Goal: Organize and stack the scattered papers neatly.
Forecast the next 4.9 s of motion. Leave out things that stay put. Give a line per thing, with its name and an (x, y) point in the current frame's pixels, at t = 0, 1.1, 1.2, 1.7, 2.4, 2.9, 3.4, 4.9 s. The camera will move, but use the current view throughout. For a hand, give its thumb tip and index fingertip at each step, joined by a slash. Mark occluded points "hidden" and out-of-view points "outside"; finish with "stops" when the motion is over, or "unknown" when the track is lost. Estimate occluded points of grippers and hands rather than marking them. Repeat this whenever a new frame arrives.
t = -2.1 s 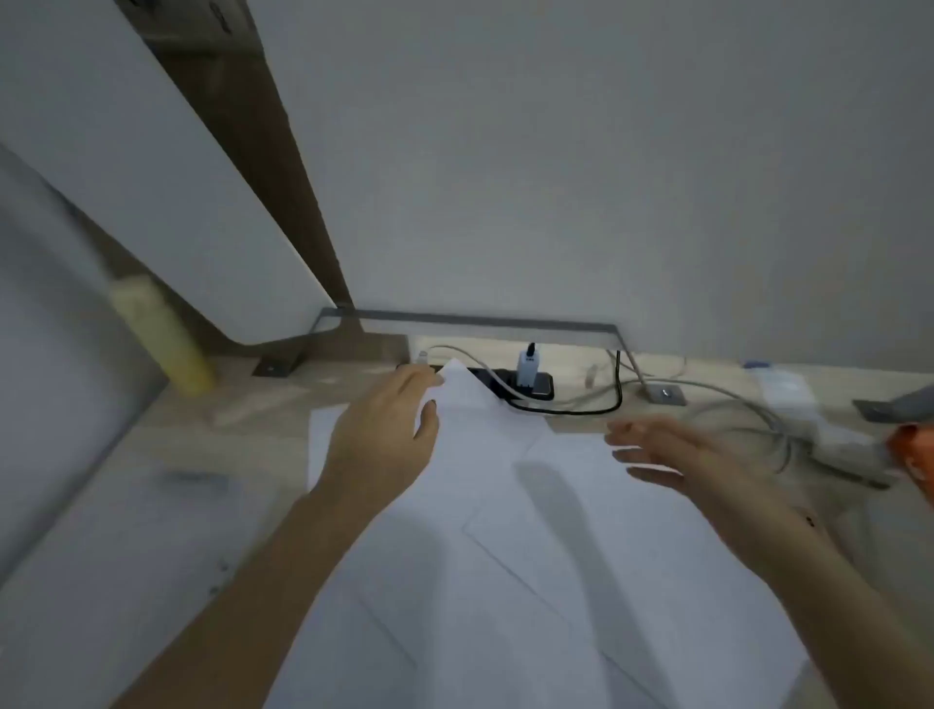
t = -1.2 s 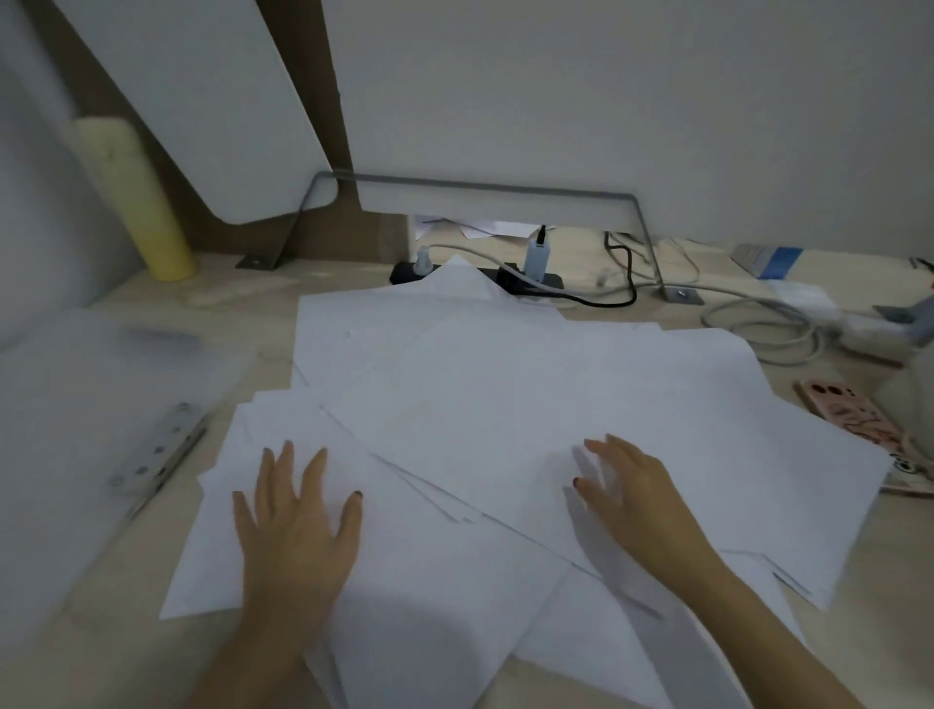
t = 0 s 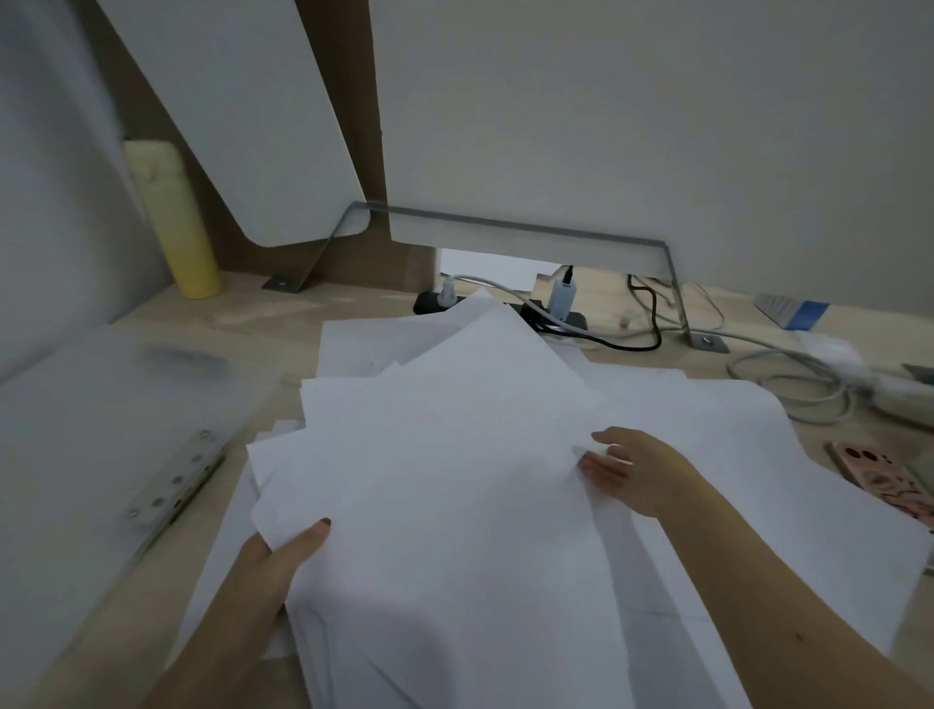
batch of white paper sheets: (452, 512) (455, 529) (458, 496) (513, 304) (485, 446) (673, 562) (832, 679) (724, 573)
batch of white paper sheets: hidden hidden hidden hidden hidden (350, 493) (350, 493) (332, 497)
left hand: (328, 516)/(330, 495) (376, 481)/(369, 459) (382, 458)/(368, 429) (350, 299)/(360, 250) (394, 449)/(393, 405) (542, 475)/(569, 493) (707, 600)/(738, 582) (246, 552)/(275, 514)
right hand: (590, 441)/(600, 446) (540, 414)/(549, 410) (543, 429)/(542, 423) (615, 378)/(601, 345) (569, 456)/(550, 425) (753, 509)/(743, 505) (896, 643)/(929, 608) (411, 501)/(406, 455)

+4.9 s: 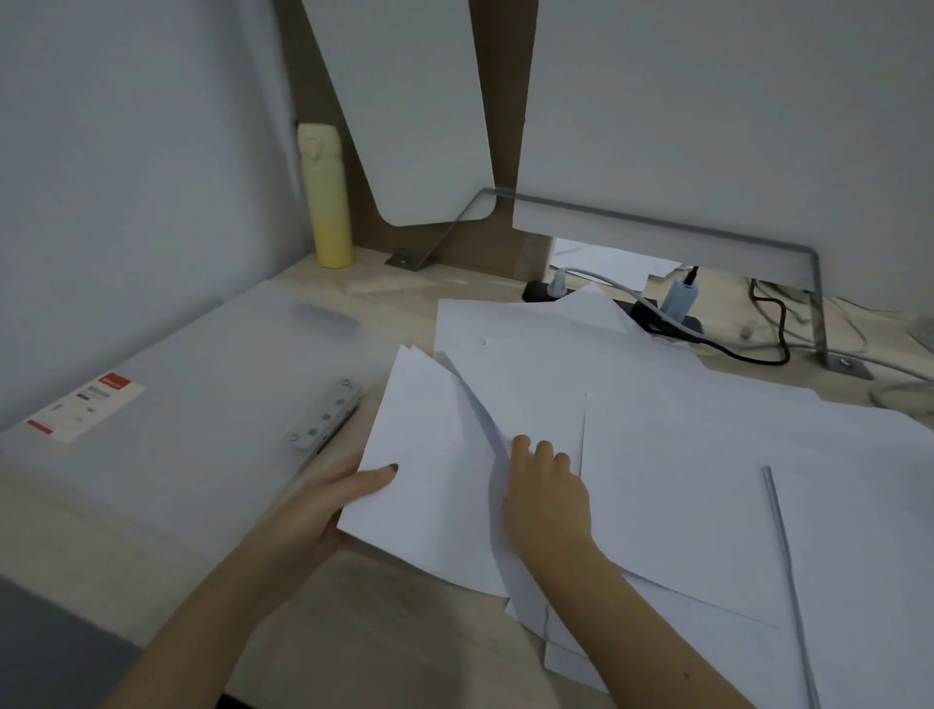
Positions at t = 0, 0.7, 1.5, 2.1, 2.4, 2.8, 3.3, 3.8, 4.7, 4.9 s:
batch of white paper sheets: (460, 453) (461, 461) (511, 407) (483, 380) (397, 354) (415, 485) (436, 548) (462, 526) (437, 505) (423, 428)
left hand: (410, 480)/(418, 457) (442, 443)/(456, 444) (475, 389)/(475, 391) (436, 419)/(438, 402) (336, 421)/(340, 403) (294, 529)/(318, 484) (339, 540)/(356, 500) (335, 488)/(344, 473) (368, 470)/(363, 439) (339, 452)/(337, 415)
right hand: (525, 472)/(522, 429) (465, 471)/(448, 454) (624, 480)/(635, 442) (630, 484)/(635, 453) (608, 449)/(615, 428) (556, 452)/(543, 439) (538, 487)/(527, 486) (549, 503)/(554, 496) (520, 511)/(518, 484) (528, 447)/(523, 437)

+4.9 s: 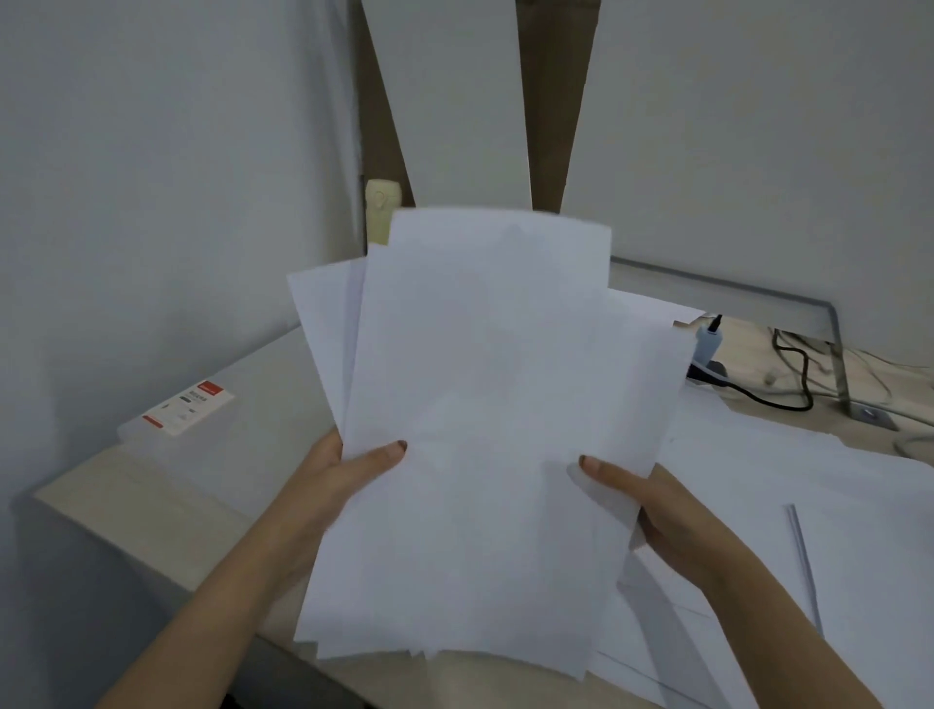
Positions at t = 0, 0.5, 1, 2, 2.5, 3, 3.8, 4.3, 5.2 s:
batch of white paper sheets: (879, 614) (879, 614) (879, 614) (879, 614) (879, 614) outside outside (757, 445) (453, 549)
batch of white paper sheets: (482, 439) (564, 323) (556, 420) (627, 453) (929, 682) outside (905, 610) (742, 443) (453, 542)
left hand: (415, 452)/(411, 422) (490, 385)/(480, 342) (482, 388)/(473, 366) (558, 419)/(558, 388) (824, 593)/(818, 567) (885, 623)/(814, 585) (826, 531)/(836, 494) (663, 451)/(648, 427) (498, 542)/(492, 470)
right hand: (574, 458)/(567, 452) (644, 396)/(627, 352) (626, 425)/(625, 391) (734, 462)/(723, 449) outside outside outside (876, 532)/(800, 493) (546, 534)/(546, 511)

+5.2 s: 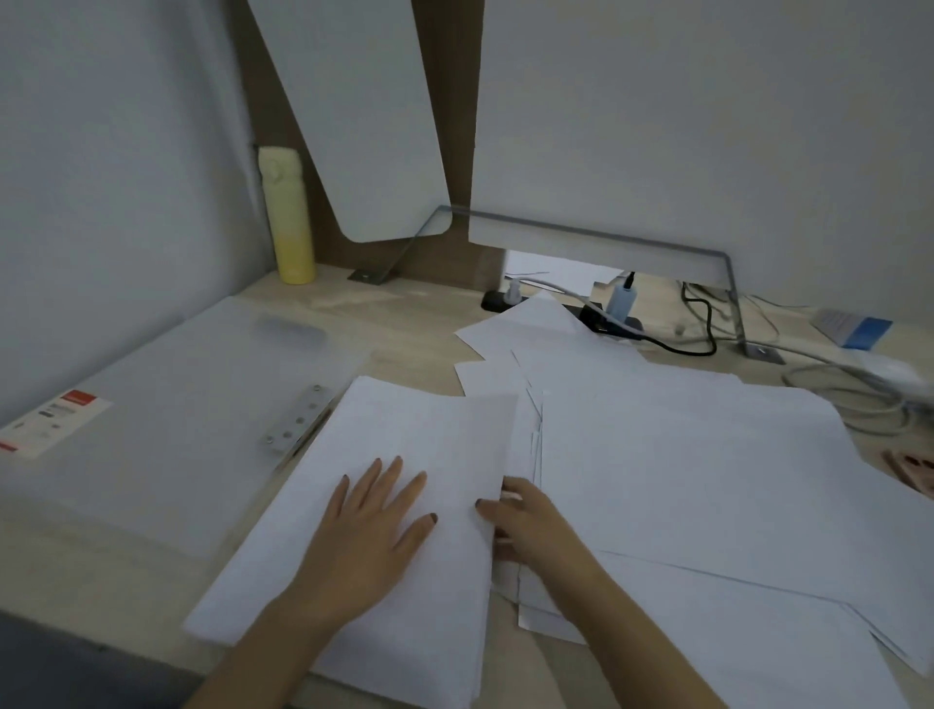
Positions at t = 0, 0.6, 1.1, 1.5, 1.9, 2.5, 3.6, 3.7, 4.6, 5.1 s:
batch of white paper sheets: (387, 534) (368, 492) stops
batch of white paper sheets: (387, 526) (368, 492) stops
batch of white paper sheets: (700, 534) (710, 542) (705, 549) (713, 518) (706, 517) (682, 498) (744, 565) (752, 561) (693, 508) (689, 499)
left hand: (422, 520)/(419, 447) (573, 480)/(545, 443) (601, 492)/(592, 468) (614, 442)/(623, 409) (619, 436)/(628, 422) (528, 399)/(540, 430) (596, 471)/(609, 458) (605, 465)/(612, 457) (556, 441)/(552, 440) (598, 483)/(599, 462)
right hand: (477, 504)/(477, 481) (713, 551)/(718, 496) (712, 573)/(724, 519) (777, 490)/(822, 431) (738, 450)/(783, 372) (780, 430)/(813, 445) (852, 529)/(840, 522) (857, 525)/(835, 507) outside/(932, 560) (752, 583)/(722, 547)

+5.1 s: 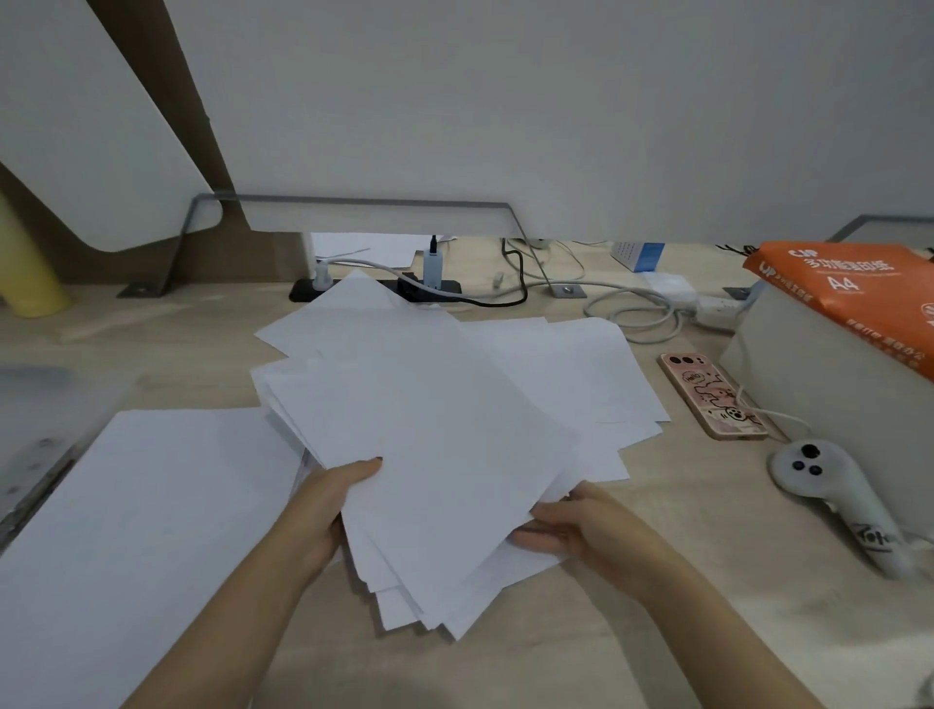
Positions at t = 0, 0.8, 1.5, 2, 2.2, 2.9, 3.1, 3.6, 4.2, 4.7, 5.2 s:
batch of white paper sheets: (430, 460) (451, 282) (422, 379) (425, 362) (452, 379) (76, 585) (59, 616) (73, 610) (109, 548) stops
batch of white paper sheets: (540, 373) (540, 373) (540, 373) (540, 373) (540, 373) (540, 373) (540, 373) (540, 373) (440, 398) (458, 398) (456, 394)
left hand: (385, 461)/(387, 440) (378, 368)/(387, 332) (396, 408)/(408, 374) (401, 416)/(388, 382) (419, 445)/(399, 423) (23, 514)/(45, 504) (43, 557)/(34, 518) (118, 557)/(97, 502) (369, 495)/(321, 469) (376, 482)/(364, 466) (472, 440)/(454, 442)
right hand: (526, 514)/(502, 488) (600, 366)/(566, 333) (536, 410)/(535, 362) (547, 438)/(533, 379) (524, 449)/(522, 419) (268, 547)/(267, 553) (232, 573)/(218, 573) (321, 503)/(303, 492) (405, 503)/(464, 459) (505, 540)/(497, 506) (537, 466)/(542, 487)

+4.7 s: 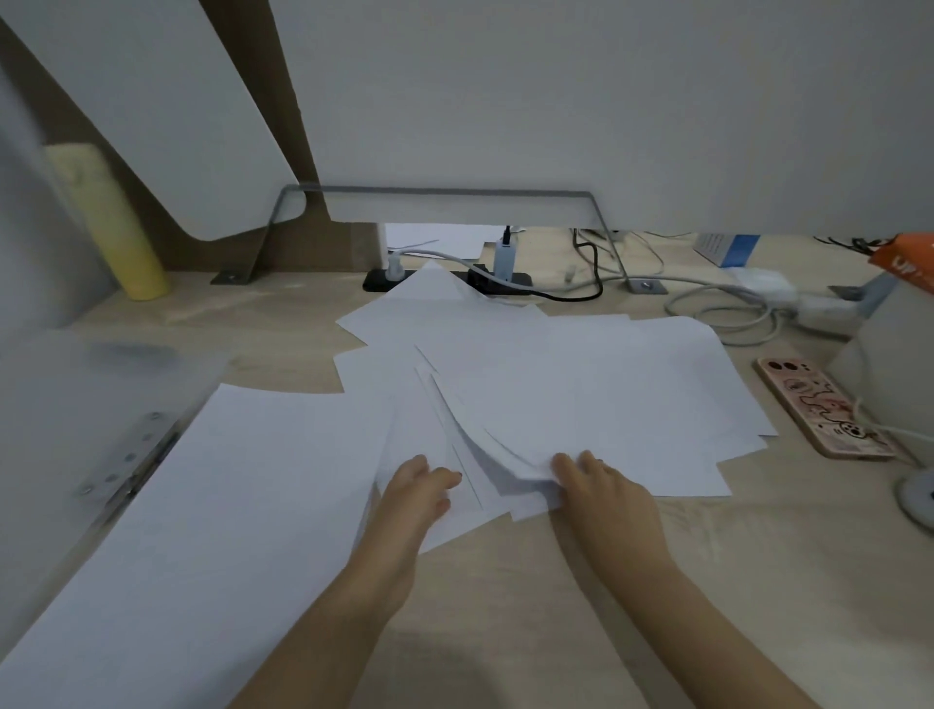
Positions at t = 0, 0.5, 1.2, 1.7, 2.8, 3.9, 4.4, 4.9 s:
batch of white paper sheets: (540, 395) (541, 386) (552, 397) (547, 388) (614, 437) (551, 393) (421, 374) (437, 484)
left hand: (458, 477)/(443, 458) (556, 441)/(533, 441) (496, 427)/(497, 406) (440, 425)/(409, 402) (478, 410)/(481, 417) (428, 434)/(433, 420) (329, 447)/(336, 435) (327, 492)/(343, 481)
right hand: (585, 547)/(578, 511) (625, 472)/(634, 496) (586, 530)/(607, 492) (634, 509)/(621, 490) (609, 489)/(602, 525) (686, 481)/(710, 457) (669, 451)/(649, 474) (590, 449)/(579, 428)

